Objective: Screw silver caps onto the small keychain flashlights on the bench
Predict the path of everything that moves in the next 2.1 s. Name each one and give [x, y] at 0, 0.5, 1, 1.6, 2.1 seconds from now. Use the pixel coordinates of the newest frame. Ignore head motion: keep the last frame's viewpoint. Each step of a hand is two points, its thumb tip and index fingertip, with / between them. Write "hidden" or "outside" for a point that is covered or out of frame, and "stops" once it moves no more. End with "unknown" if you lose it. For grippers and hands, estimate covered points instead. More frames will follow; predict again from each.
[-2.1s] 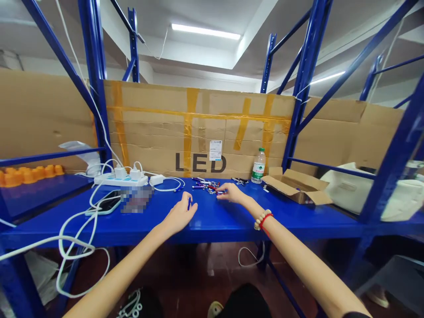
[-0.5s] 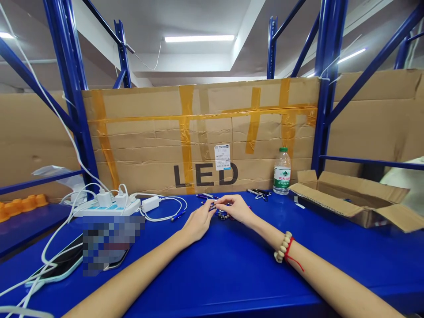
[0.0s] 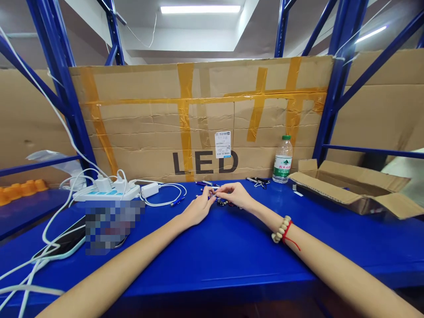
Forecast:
left hand: [215, 197]/[216, 193] [213, 195]/[218, 195] [215, 199]/[218, 204] stops
right hand: [214, 194]/[214, 195] [214, 196]/[215, 196] [218, 199]/[220, 200] [215, 202]/[222, 204] [222, 199]/[230, 203]

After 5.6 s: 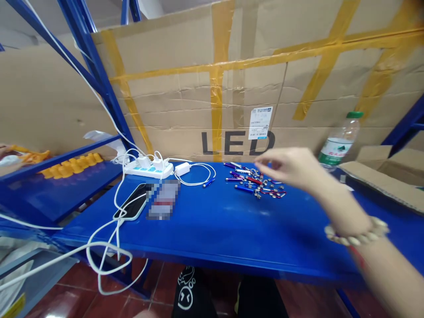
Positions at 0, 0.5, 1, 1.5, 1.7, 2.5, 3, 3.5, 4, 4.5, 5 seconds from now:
blue keychain flashlight: [244, 189] [246, 188] [247, 189] [241, 181] [240, 178] [240, 179] [240, 184] [242, 184] [244, 187] [245, 184] [245, 181]
right hand: [262, 165]/[260, 166] [256, 192]/[258, 194] [262, 198]/[258, 194] [253, 196]/[252, 195] [255, 192]/[255, 192] [265, 180]/[264, 181] [267, 183]/[267, 180] [269, 186]/[265, 178] [266, 183]/[261, 181] [269, 183]/[271, 183] [254, 180]/[255, 180]

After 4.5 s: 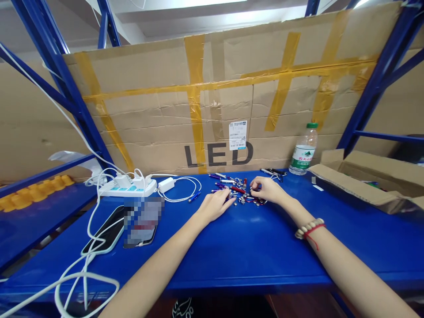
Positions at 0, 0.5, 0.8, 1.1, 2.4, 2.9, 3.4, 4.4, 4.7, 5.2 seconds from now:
blue keychain flashlight: [229, 196] [229, 192] [226, 193] [227, 191] [230, 194] [229, 194] [226, 195] [222, 190] [222, 189] [228, 189]
small silver cap: hidden [234, 189] [248, 188] [233, 192] [234, 201] [232, 202] [229, 194] [228, 207] [229, 206] [231, 187]
left hand: [235, 199]/[230, 199] [231, 195]/[231, 190] [230, 194]/[227, 193] [230, 195]/[227, 193] [232, 197]/[231, 196] [231, 197]/[231, 197] [230, 197]/[230, 195] [225, 194]/[226, 186] [224, 193]/[225, 185] [229, 193]/[231, 193]
right hand: [252, 191]/[254, 191] [237, 191]/[238, 190] [250, 187]/[250, 188] [237, 193]/[238, 192] [234, 205]/[235, 204] [234, 201]/[234, 200] [230, 195]/[231, 196] [229, 210]/[226, 206] [229, 210]/[228, 206] [233, 190]/[231, 185]

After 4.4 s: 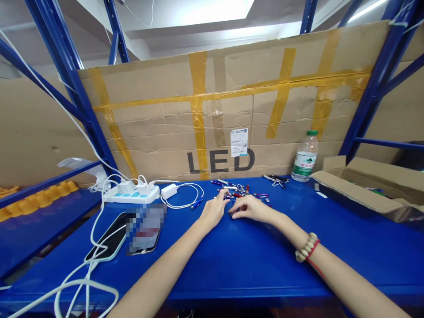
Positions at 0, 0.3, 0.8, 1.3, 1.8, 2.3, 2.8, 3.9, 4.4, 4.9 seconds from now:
blue keychain flashlight: [225, 197] [225, 196] [230, 196] [232, 198] [231, 198] [232, 199] [234, 202] [231, 199] [232, 200] [234, 201]
small silver cap: [231, 214] [232, 213] [234, 194] [235, 197] [233, 197] [234, 199] [236, 202] [234, 197] [236, 199] [237, 201]
left hand: [228, 201]/[229, 192] [227, 200]/[228, 191] [231, 200]/[234, 199] [232, 201]/[236, 191] [231, 200]/[235, 194] [231, 200]/[236, 198] [234, 203]/[238, 203] [233, 200]/[236, 196] [235, 201]/[239, 199] [234, 204]/[238, 206]
right hand: [232, 217]/[229, 213] [232, 217]/[231, 213] [236, 196]/[234, 192] [237, 200]/[235, 195] [234, 201]/[234, 199] [236, 200]/[237, 201] [235, 202]/[239, 204] [237, 197]/[236, 196] [238, 201]/[238, 200] [238, 203]/[240, 203]

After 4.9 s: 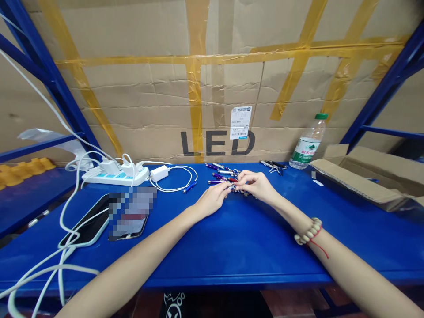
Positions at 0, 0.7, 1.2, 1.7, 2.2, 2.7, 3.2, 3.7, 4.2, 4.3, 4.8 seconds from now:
left hand: [230, 189]/[234, 191] [227, 187]/[232, 183] [227, 184]/[233, 179] [226, 186]/[233, 181] [228, 191]/[231, 190] [228, 196]/[229, 195] [227, 193]/[230, 191] [227, 191]/[230, 189] [226, 189]/[233, 184] [225, 188]/[231, 183] [226, 188]/[231, 187]

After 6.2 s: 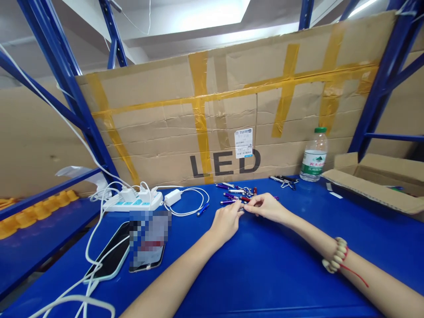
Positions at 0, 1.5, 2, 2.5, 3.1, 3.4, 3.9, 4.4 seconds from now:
blue keychain flashlight: [240, 208] [233, 202] [233, 202] [234, 201] [240, 206] [239, 206] [239, 207] [242, 209]
left hand: [241, 212]/[244, 211] [234, 204]/[233, 198] [235, 203]/[234, 198] [236, 203]/[235, 199] [242, 209]/[241, 203] [242, 209]/[240, 203] [240, 209]/[240, 203] [243, 212]/[244, 206]
right hand: [243, 207]/[247, 212] [254, 207]/[251, 204] [254, 209]/[251, 201] [255, 198]/[255, 197] [247, 199]/[252, 199] [245, 208]/[249, 209] [248, 208]/[244, 207] [250, 198]/[246, 198]

